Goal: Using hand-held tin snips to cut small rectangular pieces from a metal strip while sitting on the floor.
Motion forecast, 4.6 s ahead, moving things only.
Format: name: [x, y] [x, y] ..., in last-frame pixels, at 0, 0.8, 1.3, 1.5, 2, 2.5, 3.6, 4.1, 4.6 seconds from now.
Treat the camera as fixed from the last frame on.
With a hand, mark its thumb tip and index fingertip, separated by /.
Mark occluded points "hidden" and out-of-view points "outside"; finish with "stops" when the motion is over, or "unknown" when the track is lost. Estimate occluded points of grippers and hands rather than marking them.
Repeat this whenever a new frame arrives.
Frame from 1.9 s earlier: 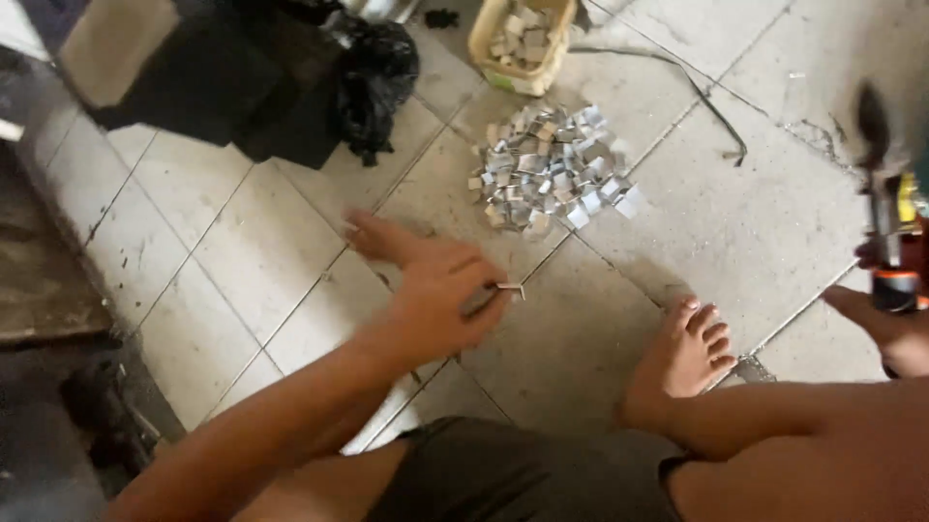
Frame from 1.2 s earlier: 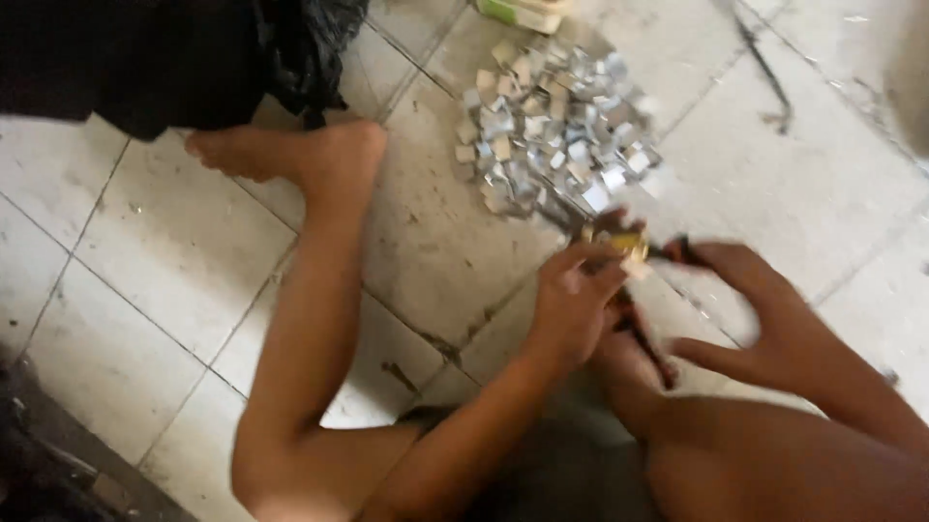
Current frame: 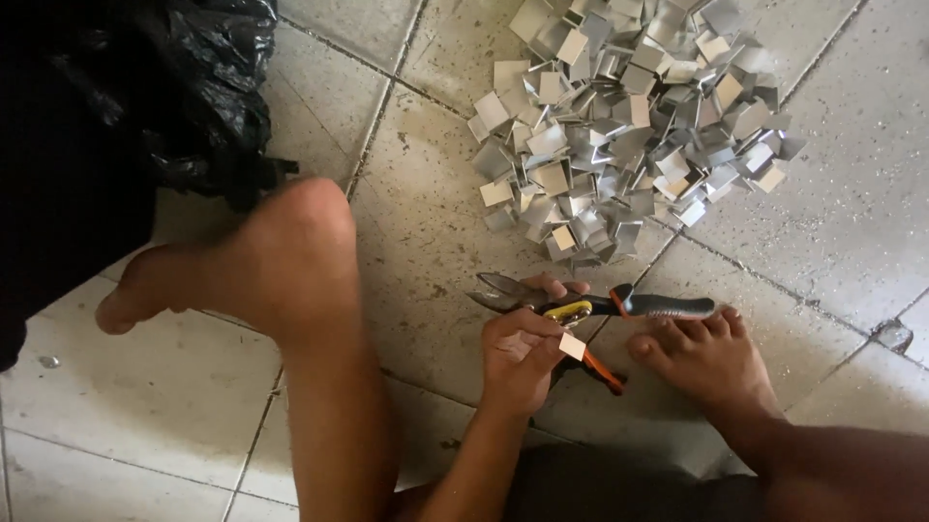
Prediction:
tin snips with orange and black handles: [575, 313] [602, 344] [592, 350] [579, 336] [563, 329] [621, 339] outside outside outside
small metal angle piece: [572, 347] [597, 364] [577, 364] [561, 351] [546, 339] [592, 339] outside outside outside
left hand: [562, 343]/[558, 339] [590, 361]/[582, 355] [577, 357]/[571, 349] [557, 348]/[553, 348] [544, 338]/[541, 339] [589, 331]/[587, 346] outside outside outside
right hand: [681, 366]/[645, 343] [650, 347]/[649, 342] [676, 357]/[662, 347] [664, 353]/[661, 340] [652, 345]/[650, 341] [666, 337]/[648, 319] [880, 246]/[916, 175] outside/[814, 437] outside

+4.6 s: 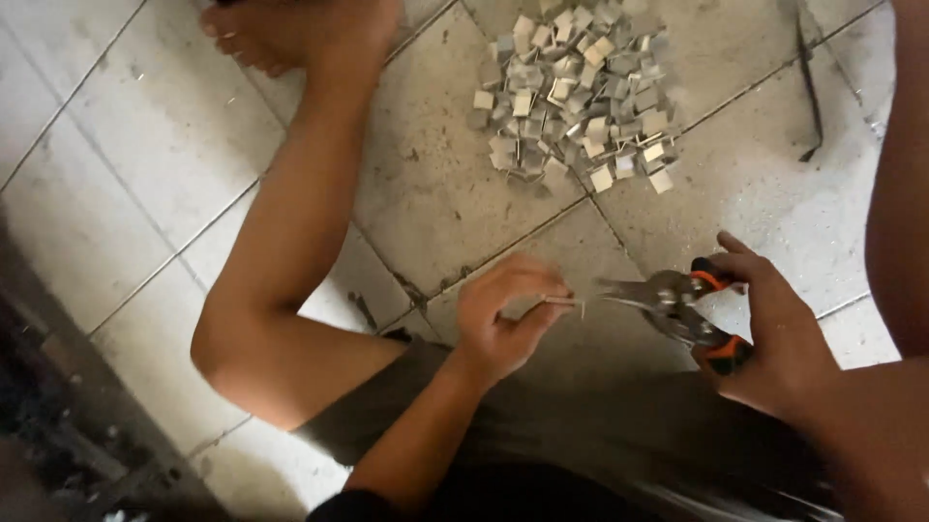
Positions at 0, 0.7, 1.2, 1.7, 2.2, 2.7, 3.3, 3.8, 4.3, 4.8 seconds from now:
tin snips with orange and black handles: [679, 309] [667, 318] [820, 321] [809, 215] [732, 180] [664, 251] [649, 244] [649, 259] [660, 264] [814, 197]
small metal angle piece: [569, 303] [561, 322] [685, 257] hidden hidden hidden hidden hidden hidden hidden
small metal angle piece: hidden hidden hidden hidden [564, 146] [553, 234] [546, 231] [546, 262] [556, 273] hidden
left hand: [571, 304]/[563, 292] [558, 322]/[555, 308] [687, 255]/[696, 250] [597, 125]/[579, 86] [571, 171]/[570, 169] [547, 243]/[542, 225] [552, 241]/[536, 189] [552, 257]/[518, 205] [554, 280]/[527, 223] outside
right hand: [709, 352]/[714, 264] [694, 320]/[703, 270] [804, 342]/[841, 312] [766, 270]/[803, 255] [716, 253]/[740, 216] [683, 303]/[694, 232] [676, 295]/[685, 221] [690, 307]/[680, 234] [709, 287]/[712, 242] [787, 253]/[844, 197]

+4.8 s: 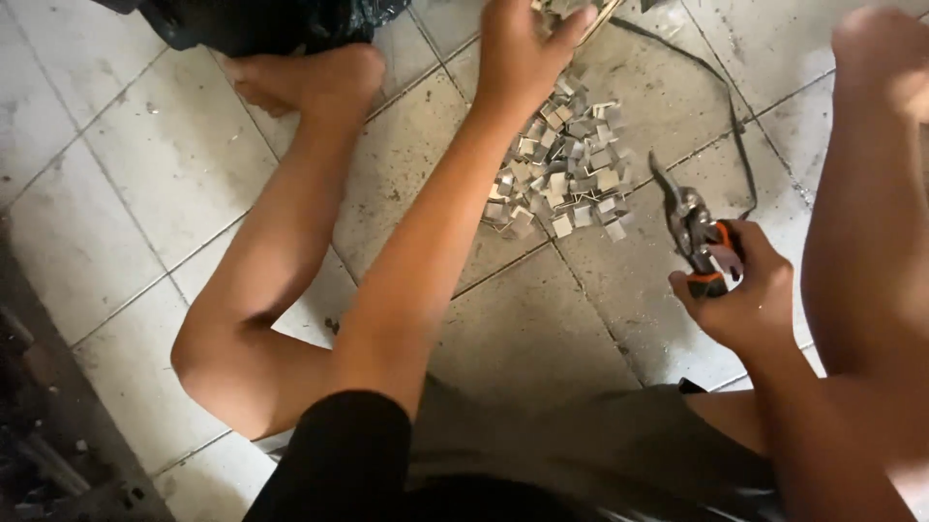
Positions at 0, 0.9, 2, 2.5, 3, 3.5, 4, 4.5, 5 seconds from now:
tin snips with orange and black handles: [695, 232] [651, 241] [592, 271] [586, 292] [617, 281] [652, 233] [642, 246] [607, 291] [600, 295]
small metal angle piece: hidden [518, 113] [498, 258] [500, 283] [489, 280] hidden hidden hidden hidden
small metal angle piece: hidden hidden hidden hidden hidden hidden [529, 127] [506, 264] [520, 285]
left hand: [587, 15]/outside [523, 130]/[518, 108] [504, 269]/[496, 247] [499, 281]/[492, 268] [495, 275]/[484, 266] [562, 60]/[558, 36] [531, 143]/[533, 136] [507, 266]/[498, 257] [516, 287]/[508, 272]
right hand: [682, 279]/[715, 232] [654, 298]/[675, 247] [609, 325]/[617, 266] [613, 330]/[612, 268] [632, 295]/[635, 277] [653, 284]/[672, 250] [652, 295]/[664, 261] [634, 333]/[640, 273] [635, 336]/[634, 273]

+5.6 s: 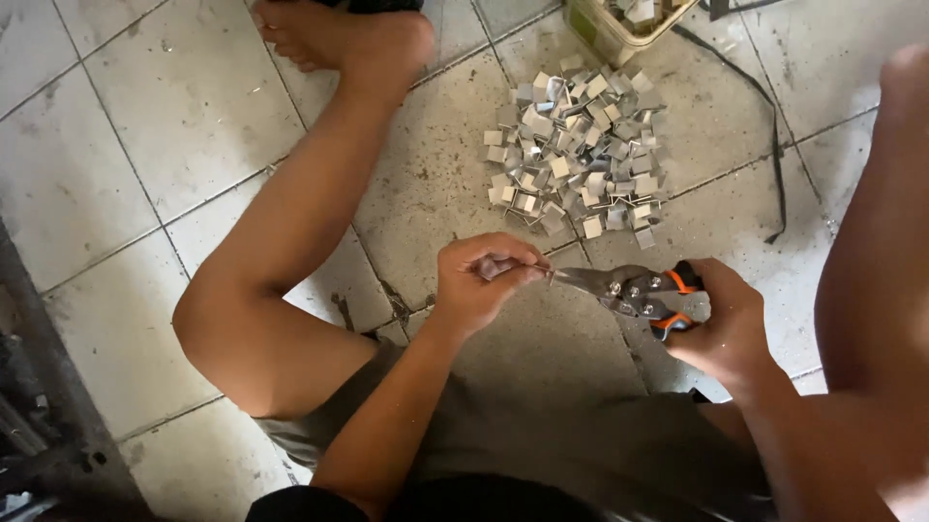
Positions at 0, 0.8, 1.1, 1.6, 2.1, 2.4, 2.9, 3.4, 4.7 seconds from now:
tin snips with orange and black handles: [633, 291] [643, 289] [684, 258] [709, 239] [682, 239] [661, 262] [611, 285] [611, 290] [596, 307]
small metal angle piece: [547, 273] [568, 283] [600, 175] hidden hidden hidden hidden hidden hidden
small metal angle piece: hidden hidden hidden hidden [580, 159] [526, 245] [525, 260] [531, 277] [516, 303]
left hand: [539, 278]/[531, 261] [554, 281]/[548, 265] [607, 185]/[609, 166] [586, 140]/[587, 120] [584, 171]/[576, 152] [526, 238]/[532, 227] [531, 270]/[522, 226] [529, 277]/[531, 268] [517, 303]/[518, 300]
right hand: [670, 327]/[677, 273] [668, 317]/[674, 279] [697, 302]/[722, 260] [706, 288]/[735, 253] [684, 290]/[709, 261] [672, 316]/[692, 264] [645, 331]/[641, 265] [645, 318]/[647, 259] [647, 352]/[648, 266]

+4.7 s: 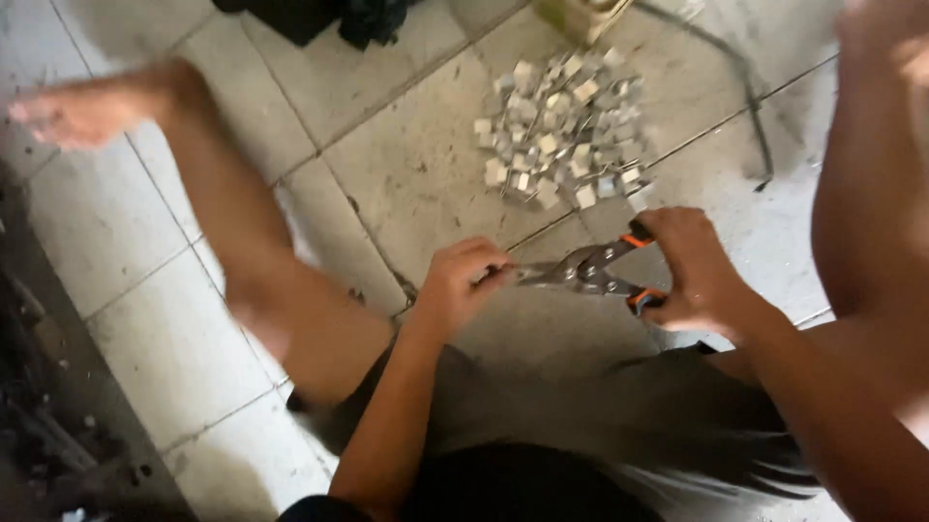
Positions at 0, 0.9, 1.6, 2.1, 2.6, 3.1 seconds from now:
tin snips with orange and black handles: [589, 270] [589, 259] [674, 212] [677, 201] [653, 207] [664, 214]
small metal angle piece: [509, 270] [500, 265] [550, 143] hidden hidden hidden
left hand: [511, 271]/[511, 266] [501, 275]/[501, 265] [556, 150]/[554, 144] [337, 120]/[331, 86] [293, 178]/[289, 170] [564, 7]/outside
right hand: [643, 306]/[633, 223] [639, 291]/[633, 231] [664, 281]/[686, 212] [668, 279]/[703, 206] [657, 277]/[687, 209] [674, 285]/[715, 211]

